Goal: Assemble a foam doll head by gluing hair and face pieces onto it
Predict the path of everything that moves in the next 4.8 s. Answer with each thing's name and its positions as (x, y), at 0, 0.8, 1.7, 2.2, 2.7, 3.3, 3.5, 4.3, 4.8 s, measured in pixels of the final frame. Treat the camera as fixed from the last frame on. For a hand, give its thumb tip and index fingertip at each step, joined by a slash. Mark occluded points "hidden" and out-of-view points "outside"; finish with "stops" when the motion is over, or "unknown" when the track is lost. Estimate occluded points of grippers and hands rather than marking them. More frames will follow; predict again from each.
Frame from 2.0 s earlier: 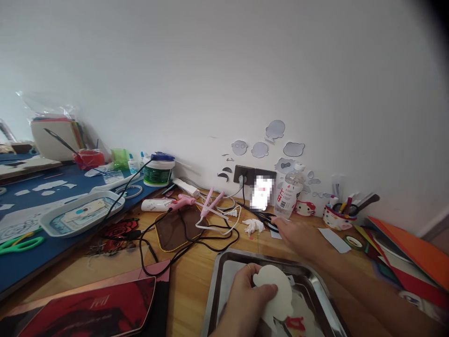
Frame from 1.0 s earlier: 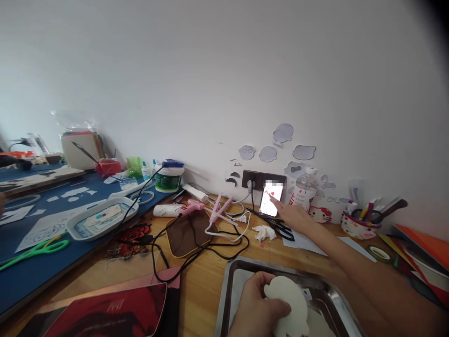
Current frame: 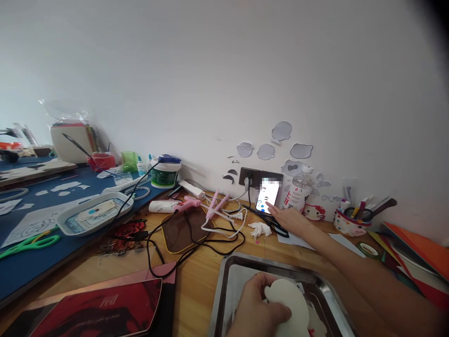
cream foam head base with neck: (290, 307) (289, 308) (301, 316) (297, 300) (306, 310) (280, 293) (263, 269) (259, 269) (265, 276)
cream foam face piece: (313, 335) (313, 335) (313, 335) (313, 335) (313, 335) (313, 335) (313, 335) (313, 335) (310, 294)
left hand: (287, 314)/(280, 287) (288, 312)/(279, 286) (296, 303)/(284, 293) (290, 298)/(284, 279) (288, 318)/(294, 291) (287, 298)/(285, 285) (270, 276)/(267, 265) (266, 275)/(261, 262) (273, 281)/(266, 266)
right hand: (279, 215)/(268, 208) (281, 214)/(270, 208) (313, 315)/(295, 301) (316, 299)/(298, 283) (319, 291)/(310, 287) (331, 280)/(319, 277) (327, 282)/(317, 278) outside/(296, 316) (328, 325)/(322, 326)

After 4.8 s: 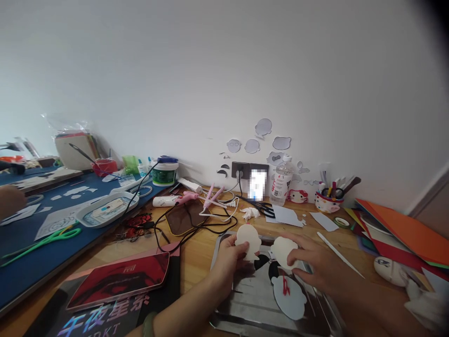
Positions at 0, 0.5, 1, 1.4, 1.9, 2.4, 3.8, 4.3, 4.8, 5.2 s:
cream foam head base with neck: (248, 242) (255, 243) (281, 270) (281, 272) (279, 270) (279, 272) (277, 273) (274, 265) (258, 244) (247, 236)
cream foam face piece: (284, 252) (294, 232) (280, 254) (280, 256) (278, 256) (279, 257) (276, 257) (274, 258) (257, 239) (245, 231)
red foam trim piece: (286, 286) (286, 286) (286, 286) (286, 286) (286, 286) (286, 286) (286, 286) (286, 286) (286, 286) (280, 268)
left hand: (253, 243)/(250, 235) (257, 243)/(257, 237) (260, 244)/(289, 254) (262, 247)/(284, 251) (261, 245)/(285, 248) (262, 245)/(287, 250) (279, 265)/(280, 252) (277, 266)/(279, 254) (262, 246)/(263, 236) (249, 237)/(250, 226)
right hand: (293, 268)/(290, 271) (304, 231)/(299, 232) (286, 243)/(282, 241) (289, 245)/(285, 244) (289, 245)/(284, 242) (286, 247)/(283, 245) (284, 248)/(284, 247) (281, 277)/(269, 235) (284, 259)/(279, 246) (283, 269)/(284, 277)

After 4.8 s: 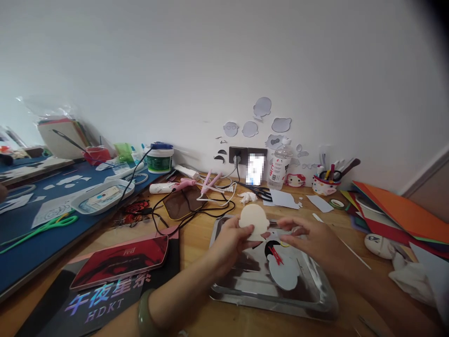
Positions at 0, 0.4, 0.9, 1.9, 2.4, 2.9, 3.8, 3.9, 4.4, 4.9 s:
cream foam head base with neck: (255, 225) (244, 218) (247, 222) (256, 231) (256, 225) (249, 220) stops
cream foam face piece: (253, 219) (242, 212) (246, 217) (255, 226) (255, 220) (248, 215) (251, 217) stops
red foam trim piece: (276, 255) (276, 246) (283, 239) (283, 226) (276, 233) (284, 272) (281, 285) stops
yellow foam collar piece: hidden hidden hidden (279, 241) (279, 241) (279, 241) (279, 241) (279, 241) (280, 241) (290, 253)
left hand: (258, 227)/(260, 217) (247, 218)/(247, 209) (249, 224)/(249, 212) (254, 234)/(258, 226) (256, 231)/(258, 223) (250, 225)/(250, 217) (253, 227)/(253, 219) stops
right hand: (280, 237)/(275, 226) (279, 247)/(280, 254) (283, 240)/(286, 243) (287, 225)/(280, 220) (281, 230)/(278, 228) (281, 254)/(282, 258) (288, 229)/(288, 236) (288, 231)/(286, 234) (284, 241)/(286, 247) (291, 225)/(291, 231)

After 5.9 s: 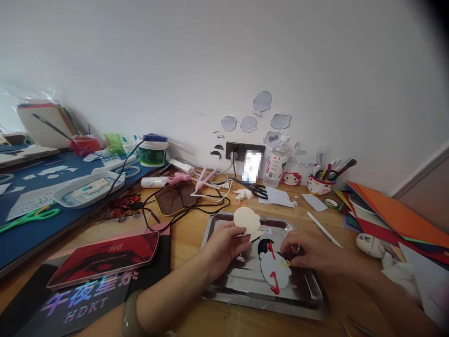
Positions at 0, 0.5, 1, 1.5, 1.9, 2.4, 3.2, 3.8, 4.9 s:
cream foam head base with neck: (248, 223) (248, 223) (251, 224) (256, 229) (259, 232) (256, 224) (251, 219) (252, 220) (257, 222)
cream foam face piece: (246, 219) (247, 220) (250, 222) (256, 226) (259, 230) (255, 222) (250, 216) (251, 217) (255, 218)
yellow foam collar piece: (287, 262) (279, 253) (267, 241) (265, 250) (270, 248) (266, 239) (269, 224) (268, 227) (269, 237)
left hand: (248, 230)/(248, 224) (248, 231)/(248, 223) (252, 233)/(253, 227) (258, 238)/(260, 232) (261, 242)/(263, 236) (256, 233)/(259, 227) (255, 229)/(254, 223) (257, 231)/(256, 226) (259, 232)/(262, 227)
right hand: (295, 263)/(285, 257) (284, 250)/(285, 255) (274, 239)/(269, 238) (274, 246)/(265, 238) (274, 235)/(272, 231) (273, 242)/(272, 235) (272, 228)/(271, 237) (268, 232)/(271, 249) (265, 245)/(272, 254)

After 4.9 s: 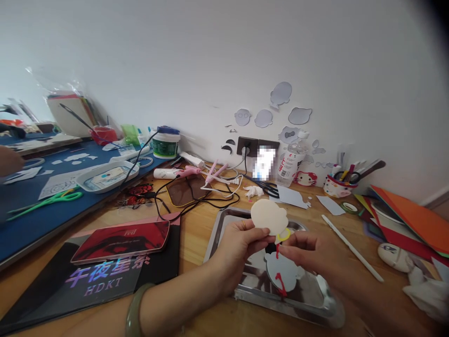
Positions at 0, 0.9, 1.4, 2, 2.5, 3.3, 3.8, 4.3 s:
cream foam head base with neck: (271, 220) (278, 226) (278, 220) (279, 217) (278, 217) (278, 219) (267, 221) (263, 218)
cream foam face piece: (269, 216) (278, 221) (279, 215) (279, 214) (278, 214) (278, 215) (266, 218) (262, 216)
yellow foam collar piece: (283, 237) (286, 244) (281, 238) (275, 234) (274, 234) (275, 236) (275, 239) (276, 233)
left hand: (274, 231)/(276, 225) (295, 252)/(282, 232) (282, 238)/(267, 228) (278, 236)/(276, 242) (274, 238)/(274, 241) (278, 240)/(271, 230) (264, 215)/(279, 220) (259, 214)/(273, 211)
right hand: (278, 245)/(285, 255) (287, 233)/(290, 250) (287, 227)/(287, 244) (283, 232)/(284, 247) (283, 231)/(286, 252) (284, 230)/(287, 249) (283, 228)/(281, 241) (280, 240)/(279, 226)

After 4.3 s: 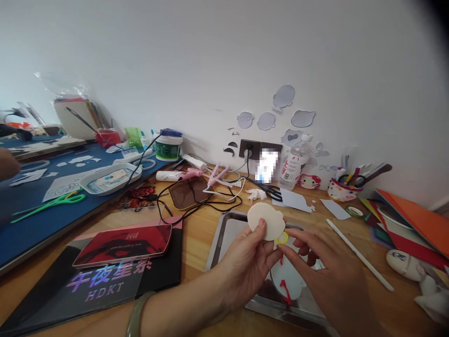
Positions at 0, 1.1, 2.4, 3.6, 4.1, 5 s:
cream foam head base with neck: (267, 224) (267, 225) (263, 221) (253, 215) (259, 223) (260, 227)
cream foam face piece: (266, 221) (265, 222) (261, 219) (251, 213) (257, 220) (258, 224)
yellow foam collar piece: (281, 240) (280, 241) (277, 238) (265, 229) (271, 238) (303, 266)
left hand: (264, 219)/(278, 216) (264, 219)/(277, 217) (261, 219)/(272, 214) (253, 213)/(261, 208) (258, 220)/(269, 218) (260, 223)/(269, 223)
right hand: (285, 247)/(284, 232) (279, 249)/(285, 234) (293, 238)/(294, 225) (287, 292)/(287, 298) (288, 253)/(277, 246) (311, 261)/(311, 267)

